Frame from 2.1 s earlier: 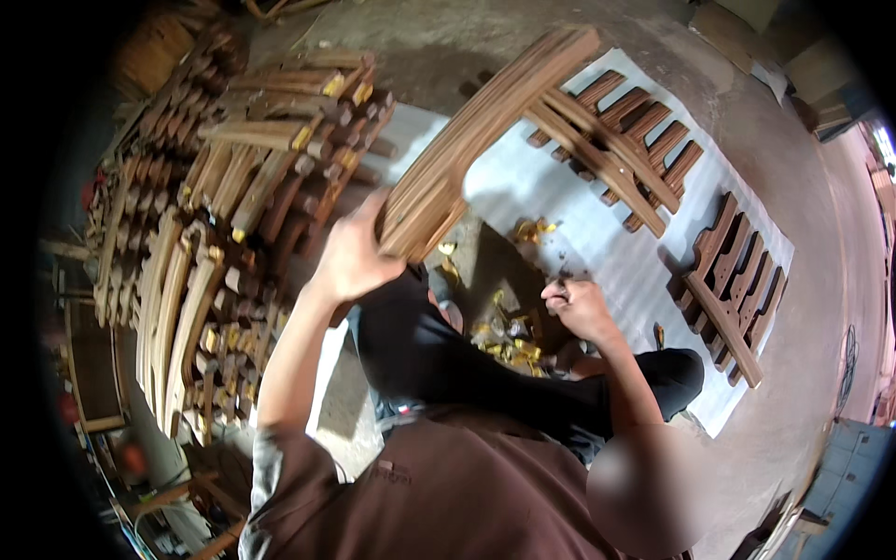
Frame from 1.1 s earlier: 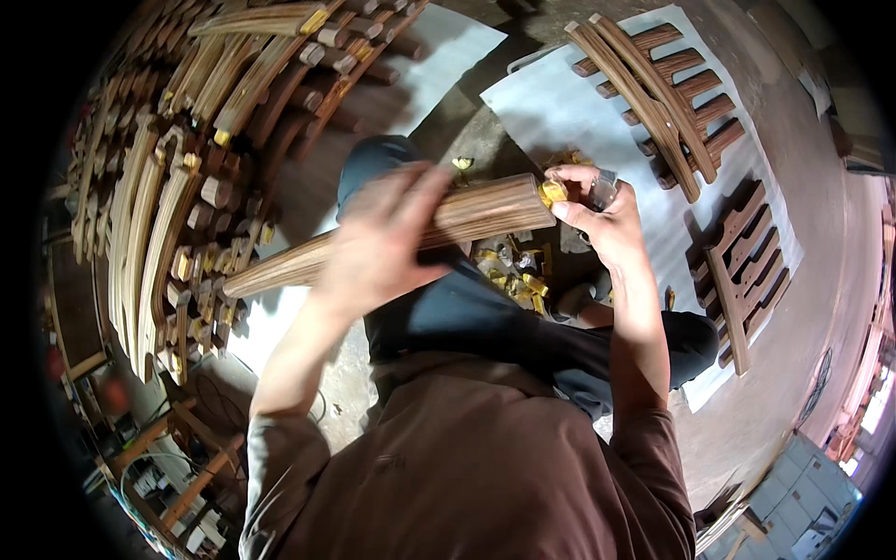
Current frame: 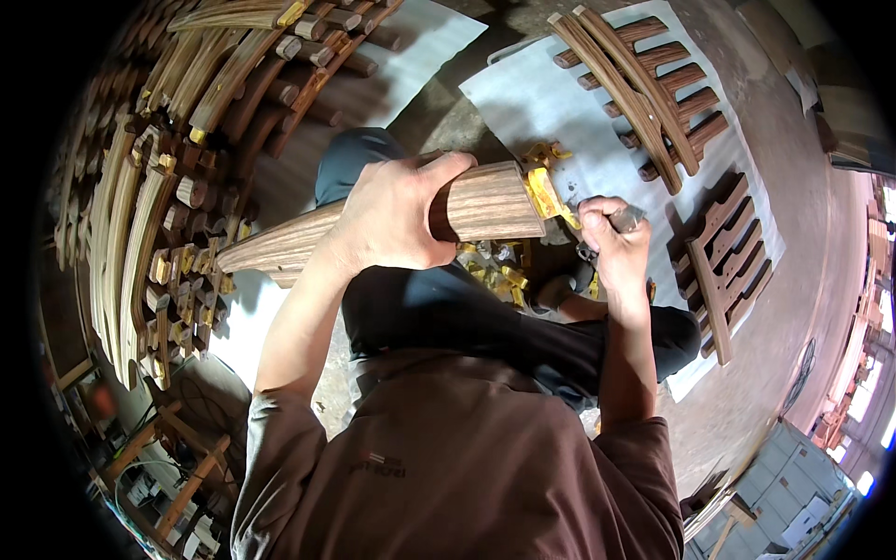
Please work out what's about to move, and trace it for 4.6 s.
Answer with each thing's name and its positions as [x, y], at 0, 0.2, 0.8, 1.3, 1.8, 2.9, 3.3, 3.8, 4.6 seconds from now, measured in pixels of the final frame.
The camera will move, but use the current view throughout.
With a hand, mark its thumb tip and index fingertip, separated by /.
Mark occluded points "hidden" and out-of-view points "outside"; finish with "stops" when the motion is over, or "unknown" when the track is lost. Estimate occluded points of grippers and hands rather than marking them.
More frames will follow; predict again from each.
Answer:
curved wooden armrest piece: [392, 218] [389, 230] [395, 234] [410, 243] [389, 243] [388, 243] [386, 243] [393, 238] [385, 245]
metal utility knife: [623, 221] [628, 214] [599, 203] [579, 240] [584, 211] [574, 208] [569, 207] [579, 202] [564, 212]
yellow tape strip: [543, 193] [544, 214] [540, 201] [529, 230] [530, 206] [536, 212] [537, 213] [539, 207] [540, 215]
left hand: [445, 235]/[470, 170] [443, 244]/[475, 182] [449, 241]/[476, 174] [444, 263]/[467, 195] [449, 247]/[464, 182] [451, 252]/[469, 182] stops
right hand: [585, 215]/[584, 210] [590, 204]/[590, 201] [588, 197]/[587, 190] [554, 213]/[546, 220] [580, 221]/[588, 227] [581, 218]/[589, 197] [576, 218]/[585, 199] [586, 211]/[596, 190] [567, 219]/[580, 200]

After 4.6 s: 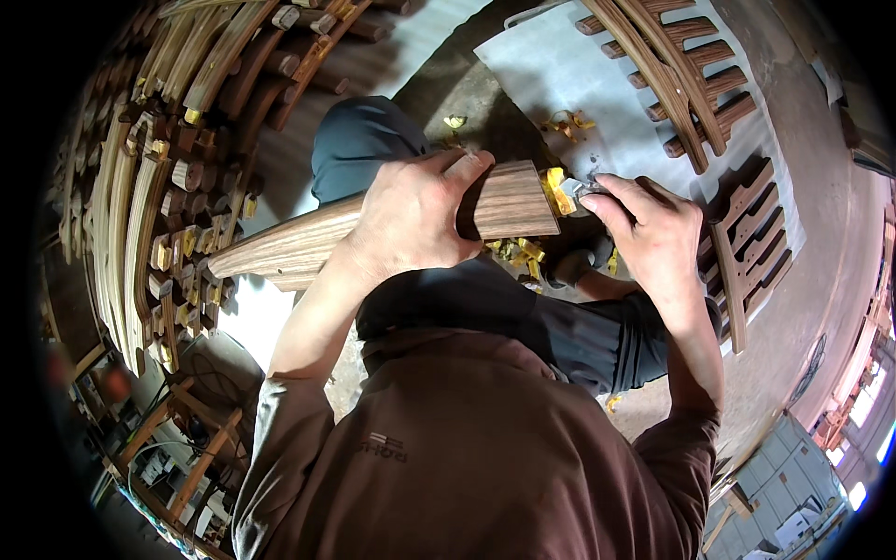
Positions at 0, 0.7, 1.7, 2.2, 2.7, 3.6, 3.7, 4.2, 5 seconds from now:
curved wooden armrest piece: [389, 224] [382, 227] [383, 218] [392, 233] [384, 218] [387, 247] [387, 251] [317, 109] [507, 34]
metal utility knife: [587, 190] [578, 192] [587, 214] [602, 131] [616, 208] [589, 129] [596, 119] [596, 165] [655, 188]
yellow tape strip: [560, 192] [558, 192] [548, 171] [553, 173] [585, 237] hidden hidden hidden hidden
small yellow tape scrap: hidden hidden hidden hidden [537, 139] [558, 139] [563, 130] [562, 172] hidden
left hand: [469, 230]/[487, 157] [468, 233]/[490, 161] [469, 220]/[476, 147] [464, 254]/[491, 178] [469, 213]/[479, 130] [471, 244]/[516, 175] [471, 256]/[523, 191] unknown
right hand: [590, 198]/[605, 179] [584, 195]/[588, 191] [565, 200]/[570, 197] [578, 122]/[583, 114] [613, 198]/[618, 205] [575, 142]/[572, 131] [582, 119]/[580, 117] [570, 161]/[566, 159] [617, 157]/[650, 122]

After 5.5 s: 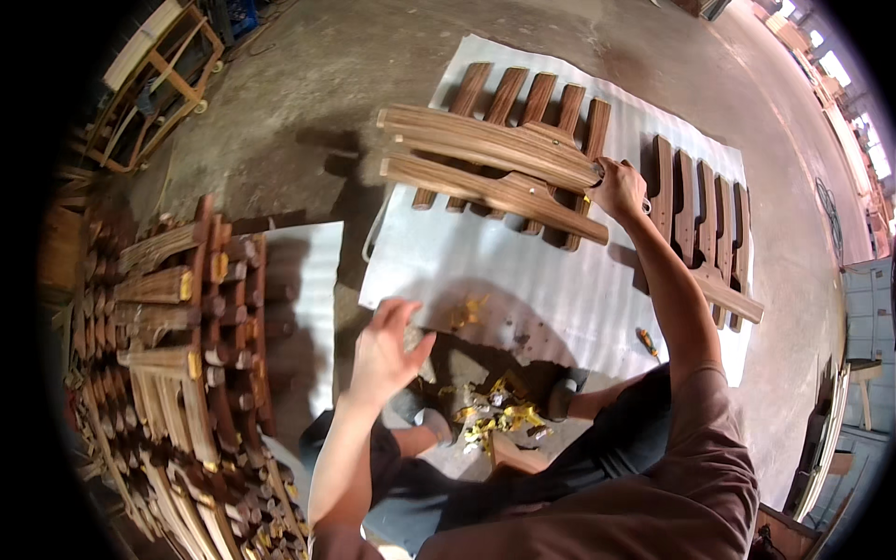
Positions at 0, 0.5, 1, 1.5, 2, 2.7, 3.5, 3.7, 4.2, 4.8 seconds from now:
curved wooden armrest piece: [490, 141] [495, 127] [507, 133] stops
curved wooden armrest piece: [158, 361] [158, 361] [158, 361] [158, 361] [158, 361] [149, 360] [161, 408] [204, 466] [278, 439] [299, 431]
metal utility knife: [623, 189] [598, 155] [540, 235] [554, 361] [554, 369] [528, 351] [527, 389] [479, 434] [476, 475] [468, 432]
yellow tape strip: [193, 364] [193, 364] [193, 364] [193, 364] [193, 364] [218, 404] [268, 467] [358, 534] [418, 496] [441, 458]
left hand: [429, 336]/[418, 306] [409, 369]/[402, 332] [453, 349]/[427, 303] [437, 366]/[437, 364] [326, 349]/[320, 355] [182, 337]/[168, 345] [160, 438]/[160, 384] [221, 501]/[190, 451] [284, 467]/[281, 427] [306, 454]/[304, 413]
right hand: [594, 185]/[597, 161] [573, 157]/[577, 140] [508, 247]/[512, 234] [517, 345]/[522, 348] [518, 351]/[528, 355] [518, 364]/[526, 366] [495, 378]/[503, 382] [442, 444]/[431, 426] [441, 482]/[432, 467] [449, 432]/[455, 426]

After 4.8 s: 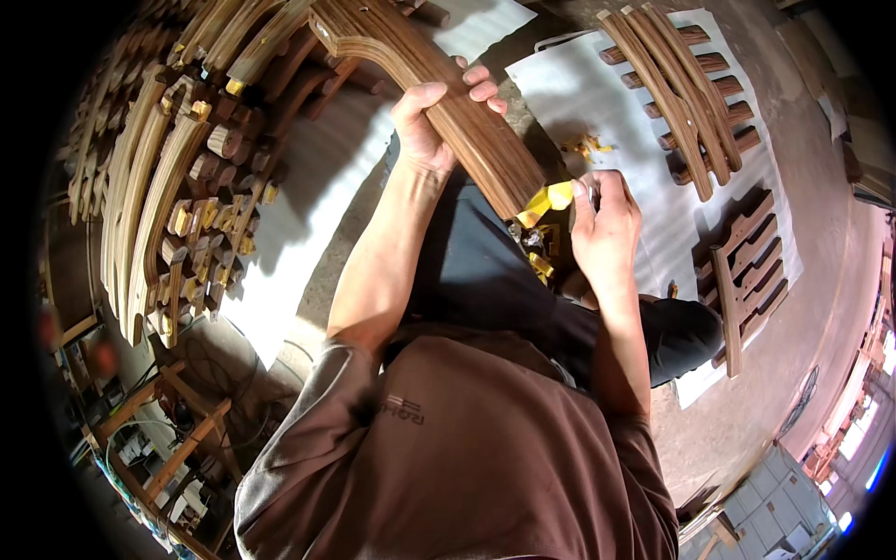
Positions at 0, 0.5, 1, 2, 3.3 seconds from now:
curved wooden armrest piece: [427, 77] [419, 68] [425, 70] [439, 81] [549, 39]
metal utility knife: [594, 196] [599, 224] [588, 193] [548, 305] [640, 216]
yellow tape strip: [546, 202] [544, 204] [533, 211] [524, 245] hidden
left hand: [434, 86]/[462, 62] [437, 96]/[464, 67] [425, 98]/[461, 66] [445, 92]/[471, 64] [495, 172]/[491, 107]
right hand: [577, 183]/[587, 182] [580, 186]/[569, 182] [548, 189]/[561, 195] [533, 282]/[536, 271] [619, 198]/[621, 194]

